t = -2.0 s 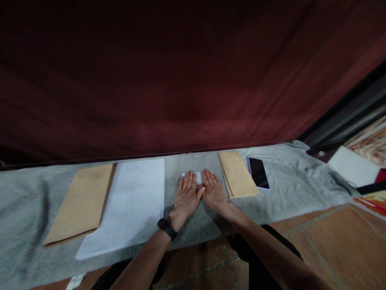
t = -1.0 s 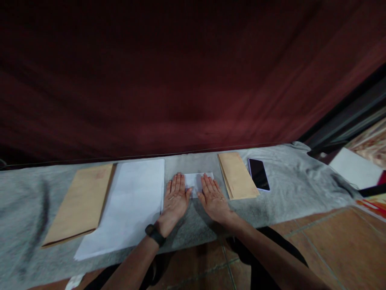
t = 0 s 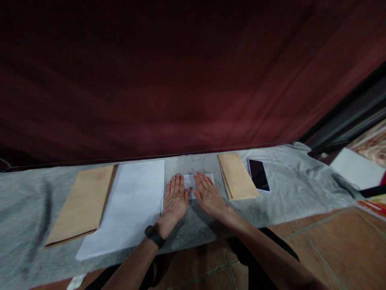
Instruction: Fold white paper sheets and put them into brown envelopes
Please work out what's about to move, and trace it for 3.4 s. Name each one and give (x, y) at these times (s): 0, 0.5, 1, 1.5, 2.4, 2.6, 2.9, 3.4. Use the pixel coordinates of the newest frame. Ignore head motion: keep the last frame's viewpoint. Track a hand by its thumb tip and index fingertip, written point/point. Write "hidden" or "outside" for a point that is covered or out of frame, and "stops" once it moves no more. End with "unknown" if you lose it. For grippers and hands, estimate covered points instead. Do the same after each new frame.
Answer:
folded white paper: (197, 186) (188, 191) (186, 193) (185, 192) (190, 190) (195, 188) (198, 182) (198, 182)
brown envelope: (84, 202) (84, 202) (84, 202) (85, 200) (103, 172) (155, 175) (165, 172) (173, 172)
left hand: (186, 191)/(182, 178) (187, 195)/(187, 182) (169, 190)/(167, 178) (97, 193)/(72, 195) (89, 174)/(83, 176) (147, 176)/(144, 172) (156, 175)/(154, 171) unknown
right hand: (196, 190)/(196, 177) (194, 192)/(192, 180) (194, 193)/(194, 179) (193, 193)/(193, 179) (192, 192)/(193, 179) (191, 189)/(191, 178) (185, 187)/(181, 178) (189, 184)/(187, 183)

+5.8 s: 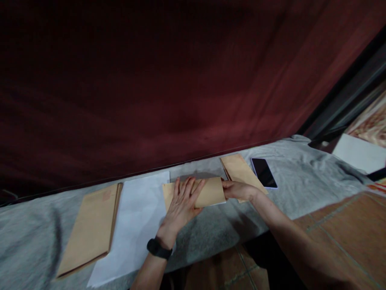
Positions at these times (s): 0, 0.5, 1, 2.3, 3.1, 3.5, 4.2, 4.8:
folded white paper: (206, 189) (206, 189) (206, 189) (207, 177) (212, 183) (213, 179) hidden hidden
brown envelope: (194, 194) (195, 198) (185, 193) (164, 194) (182, 190) (181, 188) (191, 182) (193, 176)
left hand: (199, 205)/(203, 181) (196, 208)/(209, 187) (184, 201)/(190, 178) (167, 206)/(165, 178) (183, 204)/(182, 176) (183, 201)/(183, 175) (191, 198)/(187, 175) (199, 189)/(200, 190)

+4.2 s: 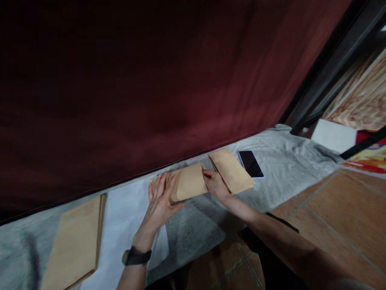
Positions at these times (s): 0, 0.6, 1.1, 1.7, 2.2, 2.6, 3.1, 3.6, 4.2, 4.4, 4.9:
brown envelope: (179, 184) (180, 177) (176, 178) (185, 184) (189, 194) stops
left hand: (180, 199)/(173, 177) (187, 189)/(189, 190) (187, 189)/(183, 189) (185, 198)/(181, 193) (181, 204)/(175, 202) (194, 178)/(195, 171) (195, 186)/(198, 176) (204, 214)/(202, 198) (200, 228)/(207, 217) stops
right hand: (199, 175)/(197, 175) (202, 173)/(200, 174) (201, 180)/(201, 170) (203, 195)/(204, 195) (196, 206)/(191, 189) (197, 205)/(192, 190) (202, 192)/(197, 196) (202, 190)/(198, 192) (194, 210)/(185, 200) (191, 204)/(184, 196) (181, 193)/(177, 183)

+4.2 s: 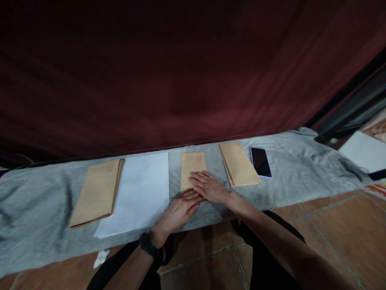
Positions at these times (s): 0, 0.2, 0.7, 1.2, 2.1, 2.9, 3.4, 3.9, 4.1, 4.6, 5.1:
brown envelope: (194, 176) (194, 176) (194, 176) (194, 176) (194, 175) (195, 175) (194, 175) (194, 174) (194, 172) (199, 165) (196, 177)
left hand: (198, 206)/(206, 198) (198, 204)/(206, 198) (197, 205)/(205, 200) (195, 201)/(202, 203) (194, 198)/(198, 191) (189, 196)/(194, 185) (185, 196)/(186, 182) (190, 192)/(179, 177) (195, 191)/(186, 175) (198, 189)/(195, 183) (195, 195)/(190, 188)
right hand: (196, 190)/(190, 180) (194, 184)/(189, 176) (187, 173)/(185, 164) (187, 187)/(182, 181) (197, 197)/(190, 182) (193, 220)/(195, 197) (200, 218)/(204, 193) (198, 206)/(203, 190) (203, 196)/(200, 180) (202, 181)/(194, 182) (207, 184)/(203, 173)

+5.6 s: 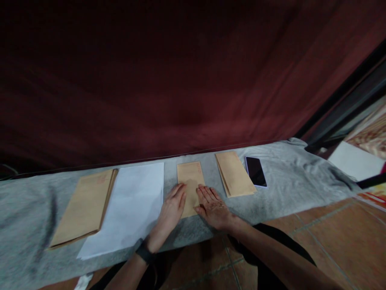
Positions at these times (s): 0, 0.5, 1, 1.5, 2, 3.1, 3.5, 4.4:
brown envelope: (191, 188) (192, 188) (193, 188) (191, 189) (188, 190) (191, 187) (192, 187) (205, 174)
left hand: (186, 195)/(189, 189) (200, 174)/(201, 165) (204, 199)/(207, 185) (209, 228)/(214, 211) (211, 240)/(214, 219) (196, 231)/(191, 213) (189, 219)/(191, 214) (195, 197)/(194, 192)
right hand: (197, 209)/(196, 191) (206, 193)/(199, 193) (209, 188)/(204, 183) (207, 190)/(200, 184) (193, 208)/(185, 198) (208, 204)/(207, 193) (209, 202)/(207, 197) (221, 192)/(221, 185)

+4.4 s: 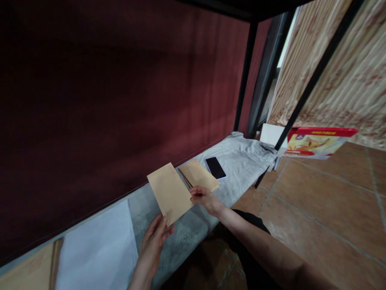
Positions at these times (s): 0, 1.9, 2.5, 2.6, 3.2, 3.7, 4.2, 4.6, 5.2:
brown envelope: (170, 192) (198, 177) stops
white paper sheet: (96, 255) (96, 255) (96, 255) (96, 255) (96, 255) (90, 279) (95, 274) (117, 252) (170, 216)
left hand: (166, 217)/(167, 214) (198, 195)/(198, 190) (206, 197)/(199, 187) (203, 199)/(201, 190) (172, 217)/(161, 207) (133, 262)/(133, 268) (123, 258)/(127, 265) (154, 230)/(156, 228) (154, 228)/(148, 218)
right hand: (190, 200)/(189, 194) (214, 186)/(212, 184) (212, 185)/(208, 183) (211, 185)/(207, 183) (200, 188)/(196, 187) (180, 208)/(174, 209) (176, 212)/(171, 214) (166, 207)/(163, 209) (182, 198)/(179, 190)

